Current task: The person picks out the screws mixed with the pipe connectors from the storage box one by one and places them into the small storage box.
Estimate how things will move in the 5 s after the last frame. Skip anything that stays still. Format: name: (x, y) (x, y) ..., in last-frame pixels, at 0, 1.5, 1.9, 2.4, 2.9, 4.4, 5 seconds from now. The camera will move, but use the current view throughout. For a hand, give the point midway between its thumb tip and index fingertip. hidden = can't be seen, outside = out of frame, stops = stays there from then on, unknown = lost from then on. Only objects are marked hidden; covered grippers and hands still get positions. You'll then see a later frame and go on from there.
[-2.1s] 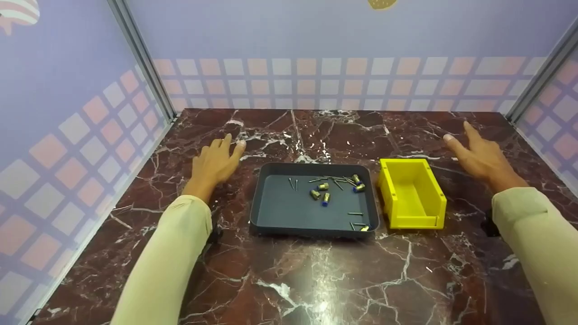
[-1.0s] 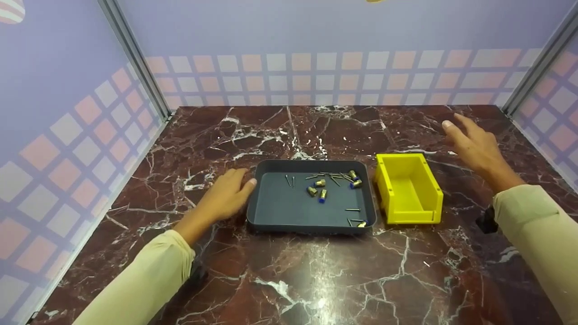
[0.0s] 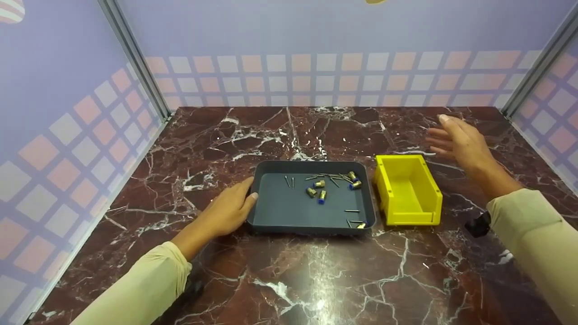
right hand: (436, 113) (346, 149) (329, 156) (313, 164) (300, 163) (291, 169) (294, 173)

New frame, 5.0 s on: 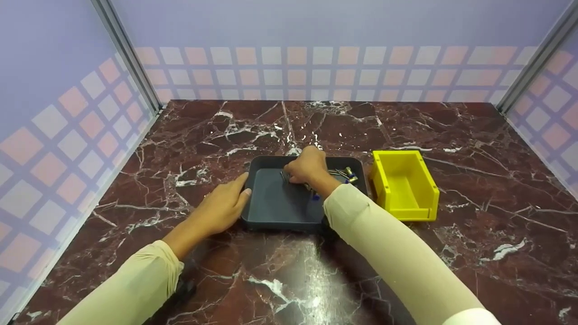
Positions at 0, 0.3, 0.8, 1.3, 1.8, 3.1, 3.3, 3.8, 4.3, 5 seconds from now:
thin metal screw: (288, 179) hidden hidden hidden hidden (283, 177) (283, 175) (293, 166) (304, 157) (338, 140)
right hand: (290, 168) (292, 170) (292, 172) (290, 173) (288, 175) (288, 172) (290, 168) (297, 161) (304, 155) (337, 141)

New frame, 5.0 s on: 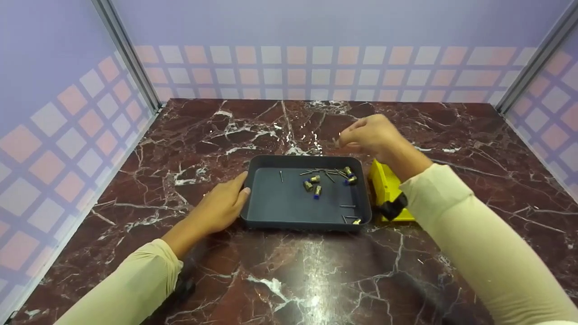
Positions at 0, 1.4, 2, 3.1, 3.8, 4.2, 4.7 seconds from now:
thin metal screw: (338, 140) (392, 148) (391, 159) (393, 168) hidden hidden hidden
right hand: (337, 141) (391, 148) (390, 153) (391, 158) (384, 151) (368, 149) (339, 149)

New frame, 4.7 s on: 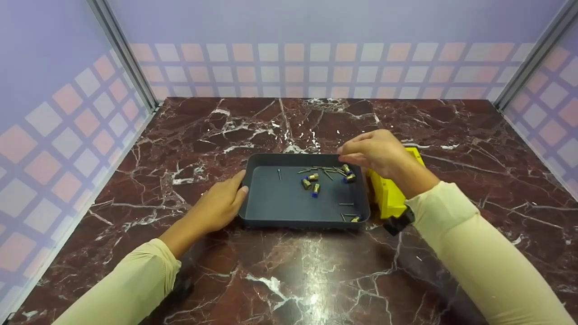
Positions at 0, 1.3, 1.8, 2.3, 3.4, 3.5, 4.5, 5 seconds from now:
right hand: (336, 147) (291, 153) (285, 157) (281, 162) (284, 166) (285, 165) (283, 170) (283, 170)

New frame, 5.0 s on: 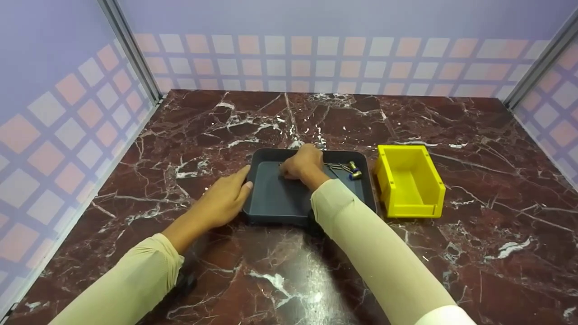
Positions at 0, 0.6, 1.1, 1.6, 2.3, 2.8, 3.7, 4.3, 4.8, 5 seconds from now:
thin metal screw: hidden (277, 166) (280, 160) (294, 155) (328, 140) (371, 130) (407, 142) (406, 147) (405, 149) hidden
right hand: (288, 165) (285, 165) (286, 158) (294, 153) (328, 137) (369, 125) (406, 140) (404, 147) stops

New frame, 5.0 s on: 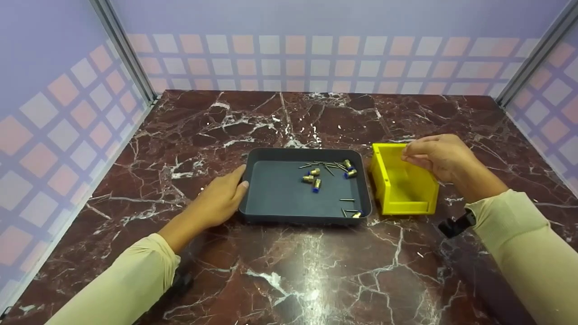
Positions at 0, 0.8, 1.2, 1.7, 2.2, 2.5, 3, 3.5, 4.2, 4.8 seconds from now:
right hand: (399, 147) (398, 145) (389, 144) (376, 146) (362, 145) (351, 146) (337, 149) (331, 148) (328, 152) (327, 158)

